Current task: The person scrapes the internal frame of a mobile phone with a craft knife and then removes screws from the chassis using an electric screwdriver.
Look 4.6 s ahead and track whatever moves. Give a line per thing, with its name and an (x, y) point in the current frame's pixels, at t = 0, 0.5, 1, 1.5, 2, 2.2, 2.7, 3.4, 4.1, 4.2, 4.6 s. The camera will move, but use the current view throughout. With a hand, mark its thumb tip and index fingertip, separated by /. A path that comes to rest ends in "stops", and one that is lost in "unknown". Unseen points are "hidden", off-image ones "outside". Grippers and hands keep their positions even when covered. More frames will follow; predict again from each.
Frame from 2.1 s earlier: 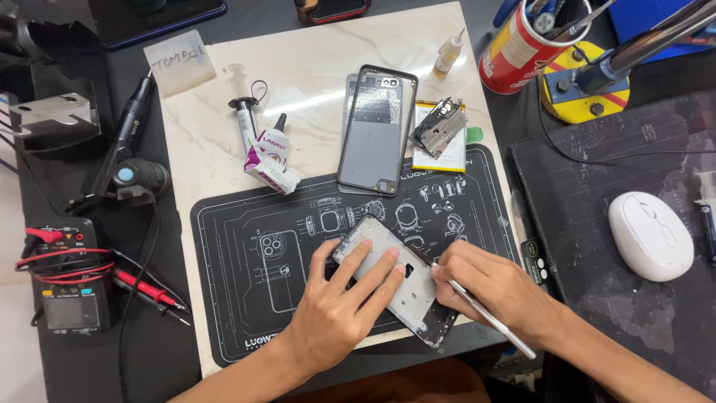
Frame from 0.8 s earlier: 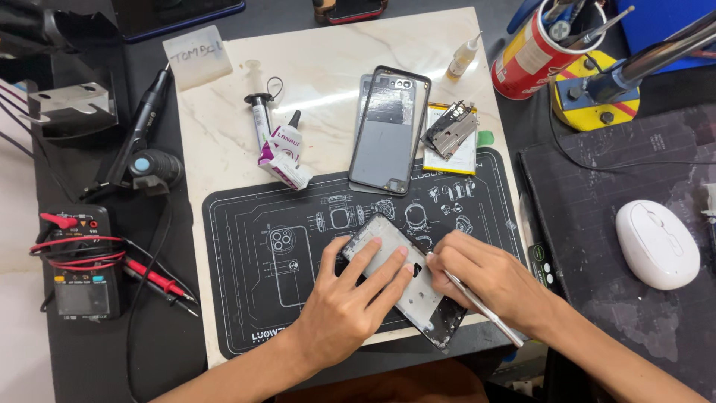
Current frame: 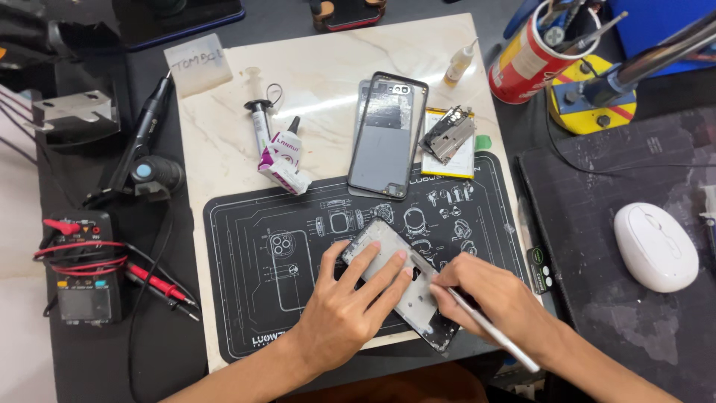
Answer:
silver craft knife: (474, 315) (471, 315) (469, 312) (462, 309) (466, 310) (459, 301) (462, 303) (463, 302) (460, 302) (459, 301) (453, 295)
right hand: (432, 294)/(440, 281) (433, 291)/(439, 276) (432, 290)/(438, 274) (427, 284)/(439, 276) (428, 289)/(441, 280) (426, 280)/(441, 273) (425, 283)/(436, 272) (428, 284)/(436, 272) (421, 283)/(435, 273) stops

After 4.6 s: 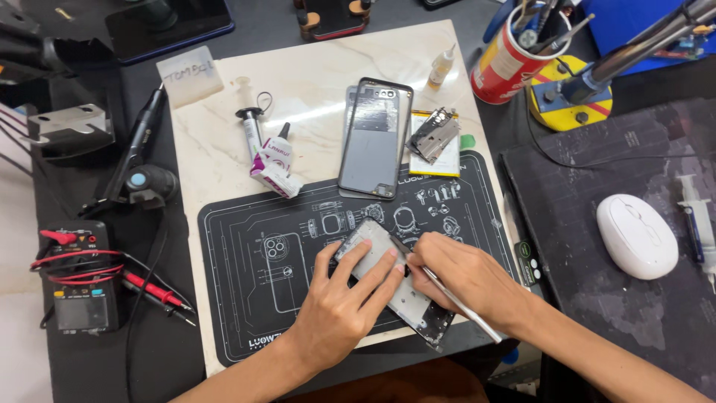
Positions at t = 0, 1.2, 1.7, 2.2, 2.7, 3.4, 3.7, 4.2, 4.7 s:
silver craft knife: (445, 290) (440, 282) (449, 288) (462, 274) (470, 284) (456, 281) (454, 280) (446, 273) (449, 278)
right hand: (415, 279)/(426, 266) (407, 271)/(416, 256) (414, 271)/(422, 257) (426, 257)/(436, 244) (429, 267)/(437, 253) (412, 267)/(421, 253) stops

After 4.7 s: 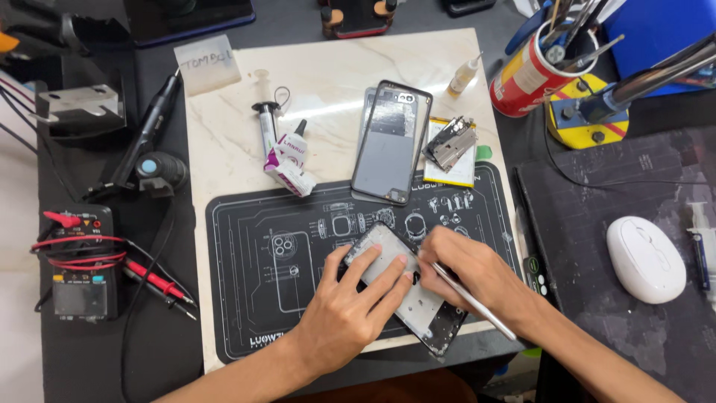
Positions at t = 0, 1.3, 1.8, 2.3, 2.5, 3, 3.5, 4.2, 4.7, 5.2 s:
silver craft knife: (460, 290) (459, 304) (459, 301) (458, 301) (457, 301) (447, 295) (448, 288) (445, 287) (447, 290) (452, 291)

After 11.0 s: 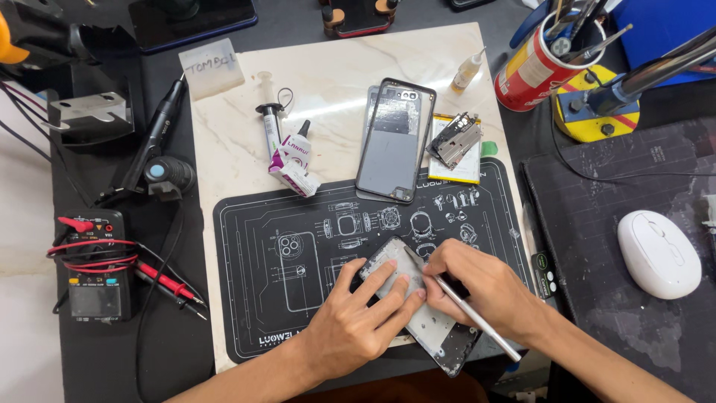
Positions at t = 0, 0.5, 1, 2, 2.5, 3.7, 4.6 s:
silver craft knife: (462, 305) (461, 302) (457, 294) (458, 288) (462, 285) (471, 278) (481, 293)
grey and black phone internal frame: (418, 306) (420, 305) (419, 306) (419, 307) (418, 309) (433, 329) (418, 306)
left hand: (399, 319)/(416, 292) (400, 319)/(415, 293) (399, 319)/(415, 293) (397, 320)/(415, 294) (397, 322)/(415, 294) (412, 340)/(432, 322) (401, 317)/(416, 292)
right hand: (426, 287)/(434, 271) (424, 286)/(435, 268) (423, 280)/(431, 264) (426, 280)/(431, 266) (426, 277)/(429, 263) (432, 248)/(437, 238) (442, 270)/(444, 252)

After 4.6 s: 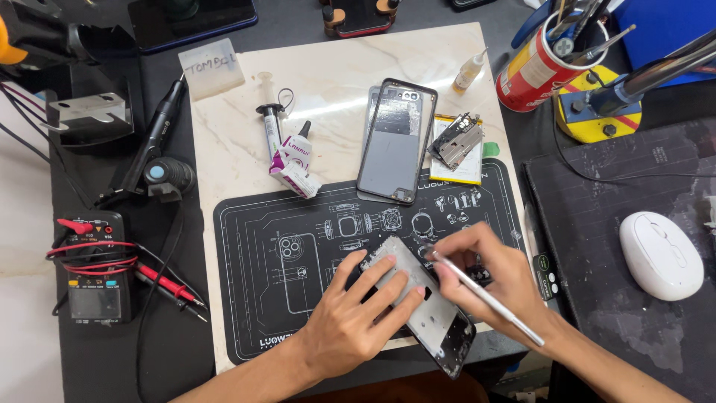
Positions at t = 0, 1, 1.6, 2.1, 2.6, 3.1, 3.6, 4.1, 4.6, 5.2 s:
silver craft knife: (481, 292) (452, 298) (453, 301) (482, 325) (480, 336) (474, 331) (500, 362) (495, 360) (477, 341) (480, 331)
right hand: (442, 269)/(443, 252) (422, 290)/(432, 273) (425, 290)/(436, 276) (446, 310)/(455, 296) (442, 313)/(448, 297) (439, 310)/(443, 297) (467, 336)/(477, 328) (455, 335)/(458, 326) (450, 327)/(449, 314) (446, 311)/(454, 300)

